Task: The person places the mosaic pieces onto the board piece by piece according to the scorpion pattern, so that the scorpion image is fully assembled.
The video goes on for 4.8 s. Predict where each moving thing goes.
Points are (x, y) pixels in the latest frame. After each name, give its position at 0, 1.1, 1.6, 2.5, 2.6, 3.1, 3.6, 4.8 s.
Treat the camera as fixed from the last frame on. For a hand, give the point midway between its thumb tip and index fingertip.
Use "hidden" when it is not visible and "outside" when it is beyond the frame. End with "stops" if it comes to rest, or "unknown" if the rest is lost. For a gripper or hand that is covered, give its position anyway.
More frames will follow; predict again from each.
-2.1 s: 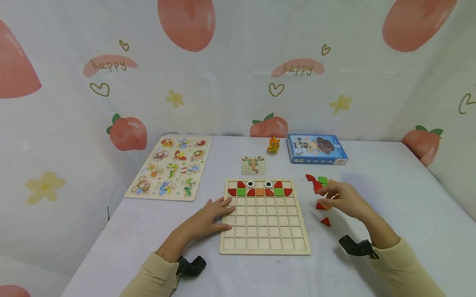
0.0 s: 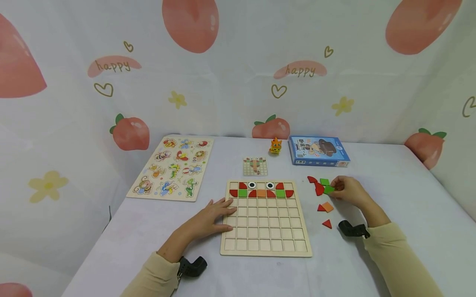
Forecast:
green square tile: (329, 190) (276, 189) (256, 196) (251, 202) stops
right hand: (330, 192) (276, 188) (256, 196) (250, 202) (250, 202) (254, 196) (278, 183) (324, 181)

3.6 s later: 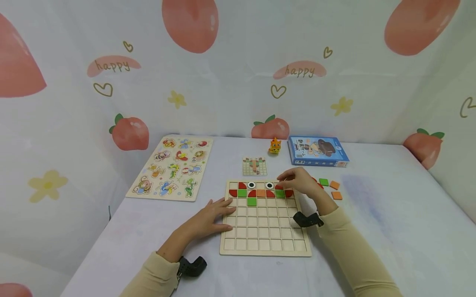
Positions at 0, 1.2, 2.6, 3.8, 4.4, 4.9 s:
green square tile: (324, 181) (323, 181) (323, 179) (282, 191) (272, 199) (271, 202)
right hand: (277, 183) (323, 180) (323, 179) (283, 190) (271, 197) (270, 201)

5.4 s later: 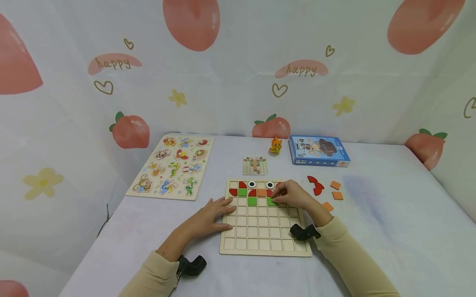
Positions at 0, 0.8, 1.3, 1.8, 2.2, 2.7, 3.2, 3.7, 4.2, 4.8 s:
red quarter-circle tile: (317, 191) (317, 191) (317, 191) (317, 191) (313, 193) (308, 192) (309, 193) (304, 196) (287, 199) (274, 210)
right hand: (270, 201) (294, 187) (313, 191) (317, 194) (317, 196) (308, 196) (309, 195) (301, 194) (286, 197) (273, 207)

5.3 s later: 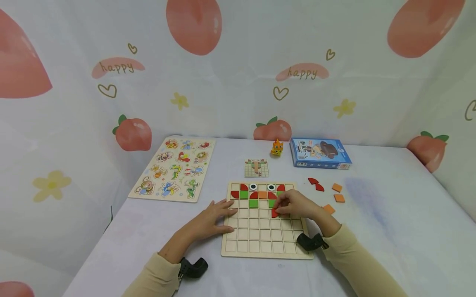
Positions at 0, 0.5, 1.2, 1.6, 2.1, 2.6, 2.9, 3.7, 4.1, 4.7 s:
right hand: (273, 212) (274, 213) (275, 210) (273, 212) (272, 213) (269, 216) (269, 215) (305, 184) (316, 185) (316, 189)

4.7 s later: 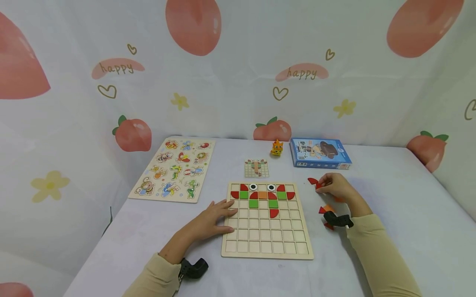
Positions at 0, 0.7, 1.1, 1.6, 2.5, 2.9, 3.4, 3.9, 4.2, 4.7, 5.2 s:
red quarter-circle tile: (319, 186) (316, 186) (307, 189) (291, 195) (256, 211) stops
right hand: (316, 189) (312, 187) (303, 187) (289, 195) (255, 211) (253, 212) (252, 213) (254, 213) (257, 219) (257, 224) (277, 206)

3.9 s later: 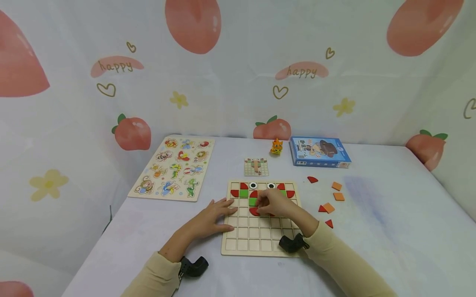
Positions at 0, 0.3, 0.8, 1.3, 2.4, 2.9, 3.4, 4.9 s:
orange square tile: (339, 196) (339, 196) (339, 196) (339, 196) (339, 196) (338, 197) (340, 198) (276, 194)
right hand: (254, 211) (257, 218) (257, 223) (276, 205) (336, 197) (338, 198) (339, 200) (275, 195)

